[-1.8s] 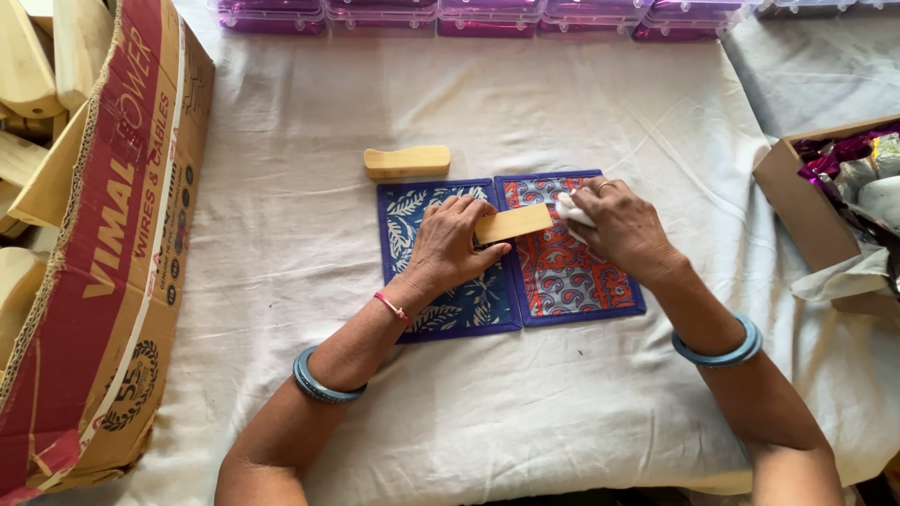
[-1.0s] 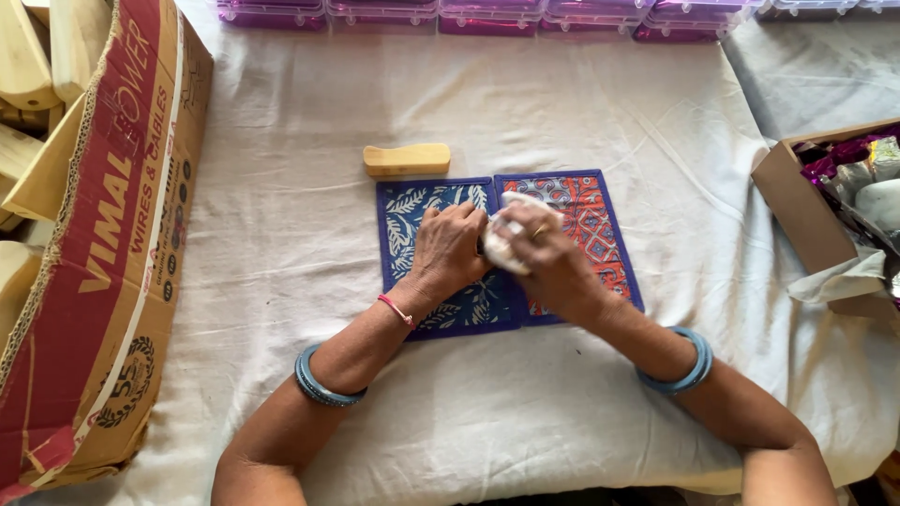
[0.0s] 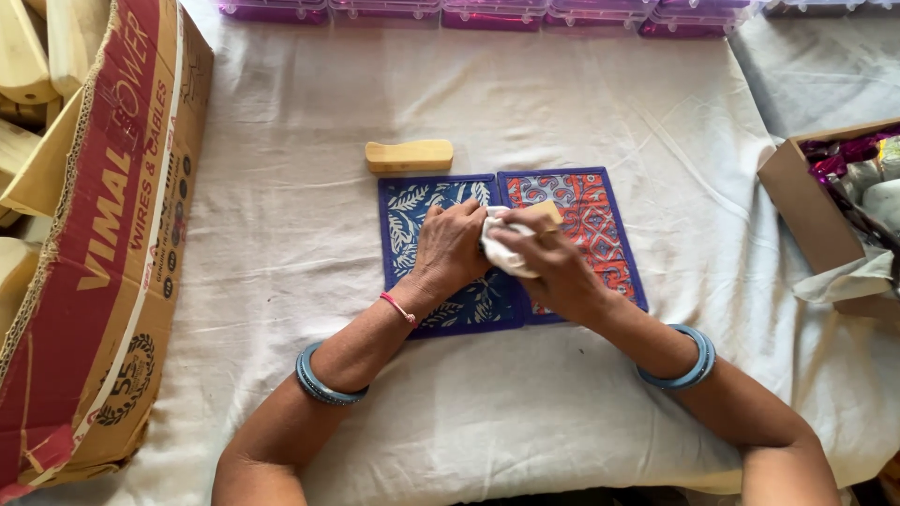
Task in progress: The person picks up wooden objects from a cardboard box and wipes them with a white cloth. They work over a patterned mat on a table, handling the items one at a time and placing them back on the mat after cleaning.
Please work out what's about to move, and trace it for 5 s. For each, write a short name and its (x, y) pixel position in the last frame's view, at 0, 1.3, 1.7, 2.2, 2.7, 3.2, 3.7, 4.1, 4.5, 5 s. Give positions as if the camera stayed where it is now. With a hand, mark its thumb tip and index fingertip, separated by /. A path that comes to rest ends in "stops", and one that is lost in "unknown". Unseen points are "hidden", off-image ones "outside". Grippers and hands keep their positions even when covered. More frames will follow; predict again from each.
light wooden block with a slot: (527, 225) (518, 228) (526, 230) (523, 233) (520, 236) (528, 229) (511, 215) (509, 216) (514, 216) (508, 208)
white cloth: (505, 242) (560, 214) (583, 202) (515, 251) (525, 246) (559, 221) (586, 203) (532, 221) (539, 230) (569, 210)
left hand: (502, 253)/(487, 227) (517, 251)/(494, 227) (510, 250)/(499, 224) (505, 256)/(521, 184) (499, 254)/(518, 181) (503, 252)/(510, 177) (501, 220)/(498, 207) (506, 241)/(499, 202) (502, 235)/(497, 208) (488, 193)/(487, 190)
right hand: (515, 258)/(501, 226) (556, 226)/(563, 197) (573, 216)/(583, 190) (519, 267)/(503, 241) (527, 266)/(516, 231) (552, 243)/(545, 204) (568, 201)/(576, 185) (529, 241)/(520, 199) (540, 248)/(535, 208) (556, 222)/(555, 199)

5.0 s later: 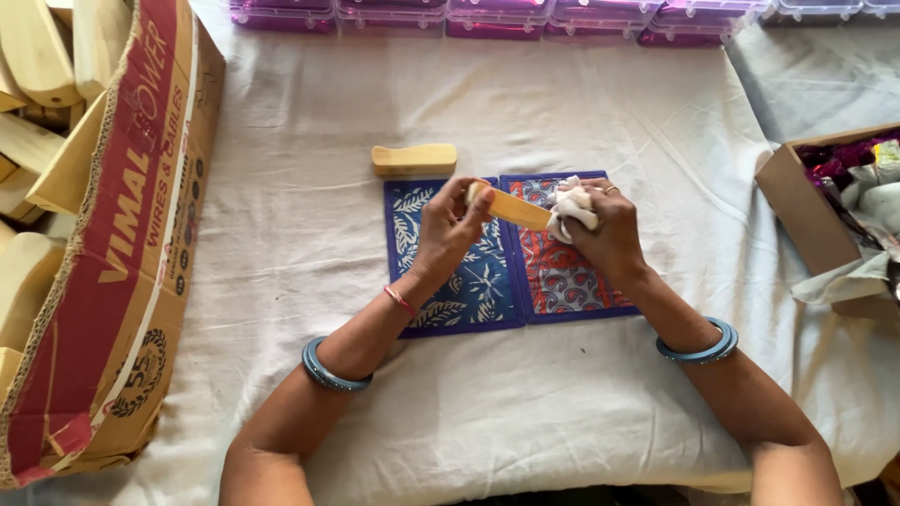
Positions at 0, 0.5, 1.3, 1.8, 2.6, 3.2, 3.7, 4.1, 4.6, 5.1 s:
light wooden block with a slot: (510, 208) (516, 247) (513, 230) (511, 238) (505, 235) (505, 235) (505, 235) (506, 230) (524, 231) (518, 231)
white cloth: (571, 209) (528, 240) (522, 260) (517, 218) (538, 267) (538, 263) (540, 256) (543, 257) (588, 231) (560, 260)
left hand: (490, 192)/(490, 190) (505, 218)/(508, 198) (514, 274)/(502, 170) (515, 277)/(502, 166) outside/(544, 481) unknown
right hand: (559, 221)/(558, 199) (528, 260)/(513, 228) (536, 282)/(509, 243) (515, 241)/(502, 200) (538, 286)/(523, 252) (539, 285)/(522, 248) (531, 280)/(523, 240) (535, 279)/(525, 241) (558, 247)/(560, 222) (541, 273)/(537, 242)

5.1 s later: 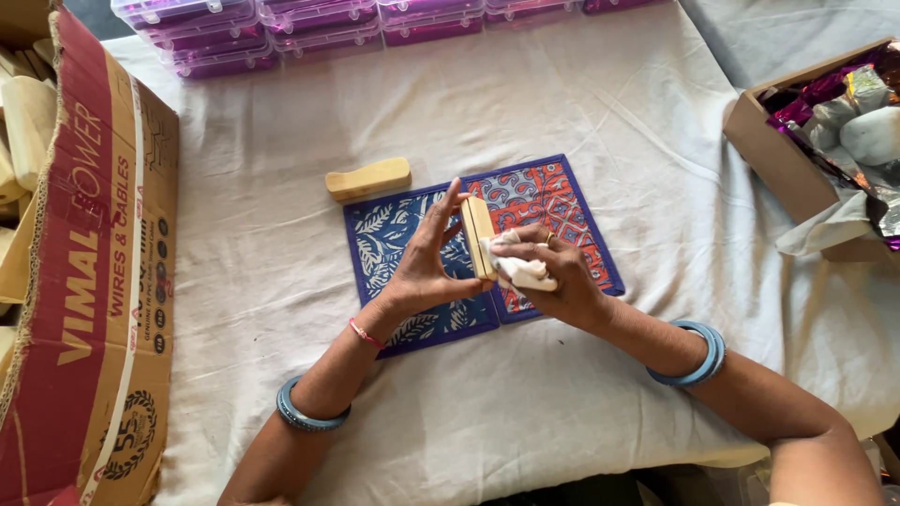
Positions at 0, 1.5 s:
light wooden block with a slot: (481, 239) (499, 257)
white cloth: (522, 264) (521, 244)
left hand: (490, 286)/(458, 179) (510, 307)/(480, 197)
right hand: (507, 280)/(495, 250) (509, 262)/(504, 231)

